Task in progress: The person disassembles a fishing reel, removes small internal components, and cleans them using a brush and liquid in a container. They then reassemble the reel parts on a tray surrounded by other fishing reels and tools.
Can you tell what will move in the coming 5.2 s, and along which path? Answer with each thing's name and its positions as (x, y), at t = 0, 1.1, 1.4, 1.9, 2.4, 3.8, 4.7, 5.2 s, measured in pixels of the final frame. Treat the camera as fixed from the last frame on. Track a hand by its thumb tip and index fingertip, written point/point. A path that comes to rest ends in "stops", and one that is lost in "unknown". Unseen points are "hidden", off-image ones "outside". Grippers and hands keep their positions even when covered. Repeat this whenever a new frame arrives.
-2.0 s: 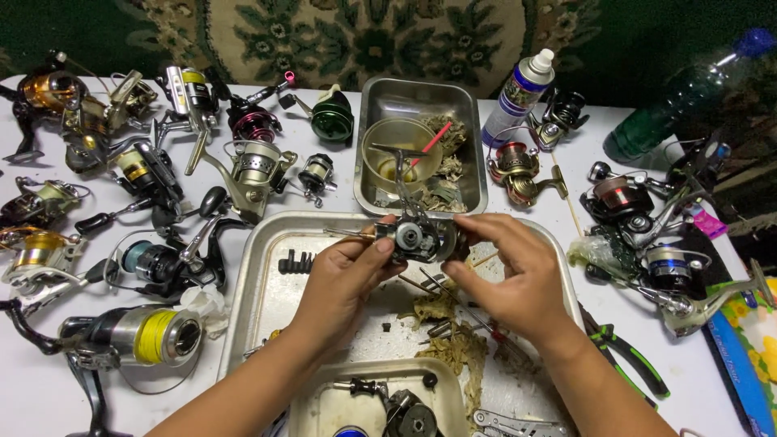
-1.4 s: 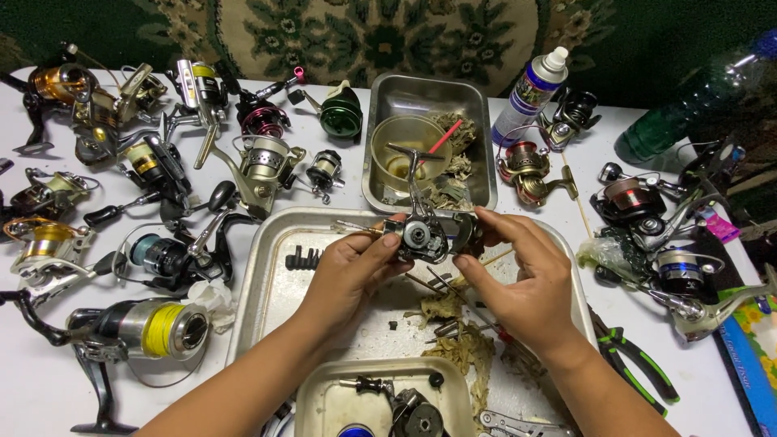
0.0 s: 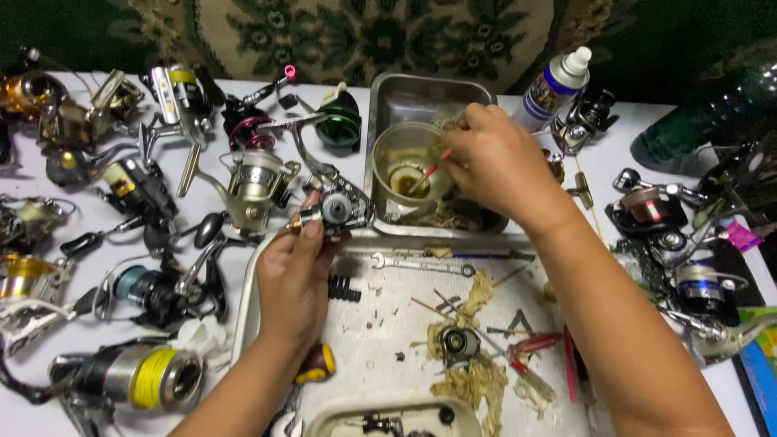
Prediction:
open fishing reel body with exposed gear: (339, 210) (343, 213) (342, 210) (359, 219) (393, 238) (417, 265) stops
red-handled cleaning brush: (433, 169) hidden hidden (449, 183) stops
left hand: (314, 228)/(309, 262) (319, 228)/(323, 200) (319, 226)/(336, 221) (338, 234)/(341, 203) (374, 256)/(375, 224) (402, 275)/(410, 276) (411, 276)/(415, 270) (412, 281)/(413, 269)
right hand: (443, 164)/(442, 148) (426, 151)/(428, 167) (430, 153)/(432, 166) (428, 154)/(414, 146) (459, 237)/(443, 217) (417, 290)/(407, 286) stops

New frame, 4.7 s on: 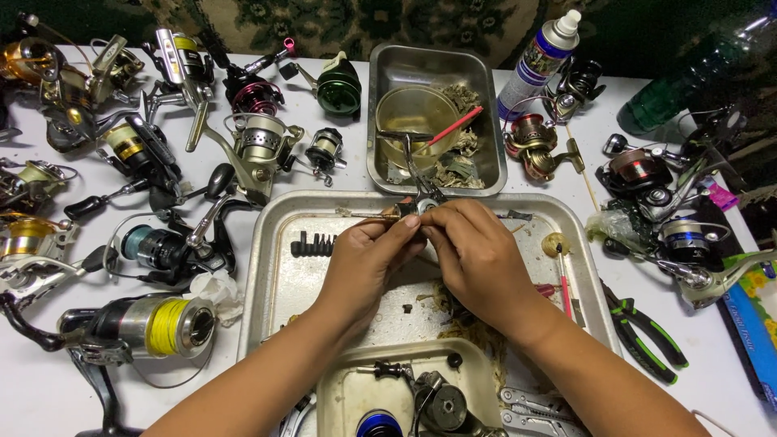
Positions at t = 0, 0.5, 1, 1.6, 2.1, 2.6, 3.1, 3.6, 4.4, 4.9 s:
left hand: (418, 220)/(420, 221) (421, 221)/(419, 219) (433, 213)/(425, 217) (431, 214)/(420, 226) (430, 218)/(421, 227) (424, 208)/(420, 222) (421, 210)/(419, 216) (416, 205)/(413, 214) stops

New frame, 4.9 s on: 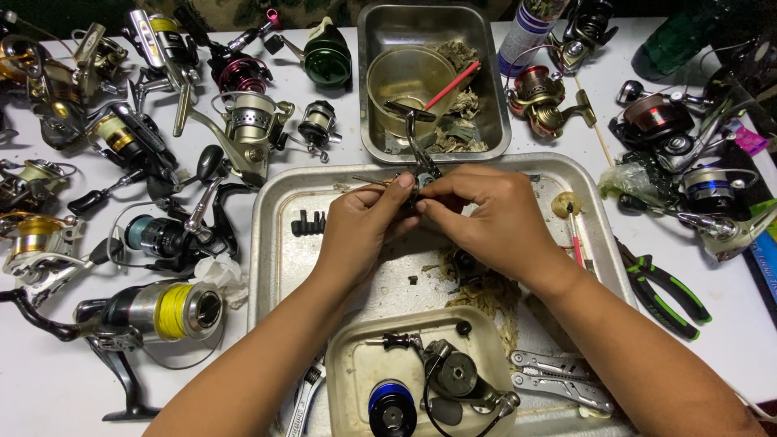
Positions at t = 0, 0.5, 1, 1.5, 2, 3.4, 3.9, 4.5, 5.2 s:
open fishing reel body with exposed gear: (425, 180) (426, 183) (425, 180) (424, 181) (426, 182) (412, 169) (417, 171) (423, 174) (430, 178)
left hand: (411, 176)/(415, 196) (413, 180)/(415, 199) (412, 180)/(413, 197) (414, 179)/(414, 198) (418, 180)/(416, 197) (398, 171)/(401, 173) (401, 170)/(406, 181) (406, 175)/(412, 188) (409, 179)/(414, 190)
right hand: (427, 199)/(420, 194) (430, 203)/(418, 199) (418, 209)/(417, 203) (419, 209)/(419, 203) (424, 205)/(424, 207) (430, 204)/(422, 189) (429, 193)/(419, 187) (436, 193)/(426, 180) (454, 197)/(436, 181)

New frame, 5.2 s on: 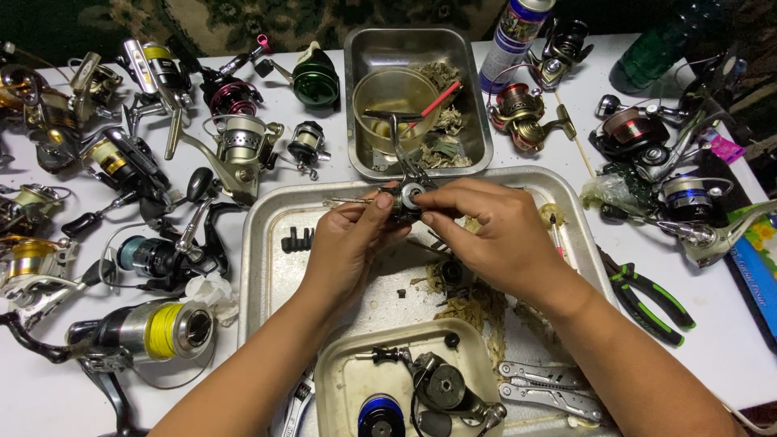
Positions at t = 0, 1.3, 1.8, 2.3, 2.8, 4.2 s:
left hand: (391, 196)/(399, 206) (406, 198)/(407, 192) (407, 203)/(406, 195) (410, 208)/(404, 197) (403, 200)/(396, 193) (404, 206)/(391, 176)
right hand: (433, 213)/(416, 199) (429, 217)/(422, 213) (424, 223)/(417, 222) (414, 221)/(410, 218) (403, 220)/(405, 214) (414, 214)/(411, 178)

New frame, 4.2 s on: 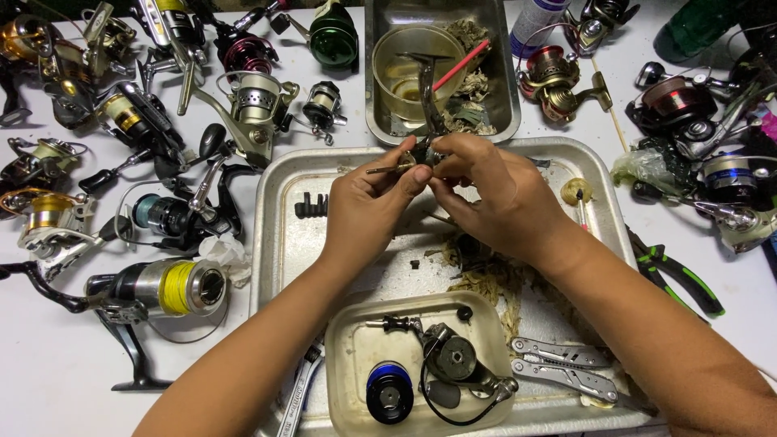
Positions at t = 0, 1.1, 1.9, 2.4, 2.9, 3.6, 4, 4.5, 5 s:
left hand: (424, 172)/(411, 139) (415, 164)/(408, 140) (423, 166)/(424, 162) (427, 166)/(423, 158) (418, 159)/(417, 154) (422, 164)/(414, 138) (414, 162)/(416, 156) (412, 158)/(418, 162) (412, 156)/(415, 147)
right hand: (435, 179)/(434, 139) (440, 178)/(431, 174) (443, 175)/(439, 170) (443, 171)/(437, 167) (436, 171)/(433, 165) (438, 169)/(437, 170) (442, 171)/(438, 172) (440, 183)/(435, 183) (442, 173)/(437, 161)

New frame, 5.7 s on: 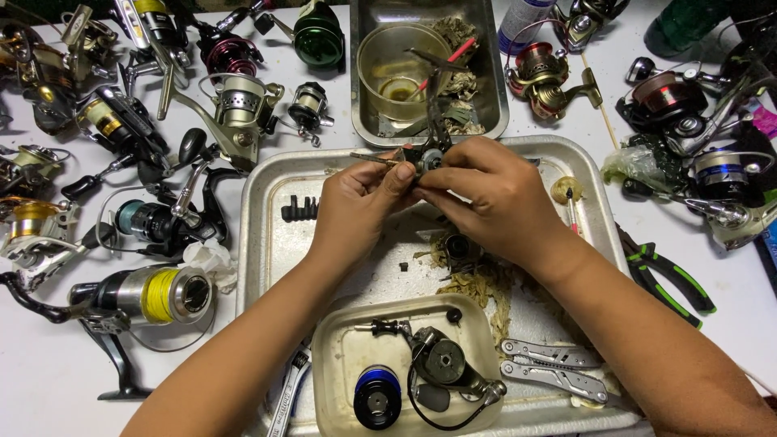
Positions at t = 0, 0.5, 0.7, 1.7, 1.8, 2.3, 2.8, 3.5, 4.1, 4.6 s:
open fishing reel body with exposed gear: (431, 159) (424, 157) (423, 158) (422, 155) (423, 154) (396, 146) (357, 146) (374, 155) (378, 158) (370, 154)
left hand: (412, 167)/(411, 157) (396, 157)/(402, 167) (399, 154)/(404, 169) (404, 153)/(405, 173) (400, 152)/(405, 168) (364, 142)/(380, 154) (304, 119)/(348, 125) (323, 133)/(362, 130) (316, 134)/(366, 130) (325, 138)/(354, 126)
right hand: (428, 183)/(423, 179) (416, 188)/(414, 179) (411, 183)/(413, 178) (406, 184)/(415, 178) (408, 177)/(412, 179) (443, 183)/(432, 155) (497, 223)/(478, 211) (517, 215)/(493, 206) (498, 214)/(485, 211) (506, 220)/(499, 213)

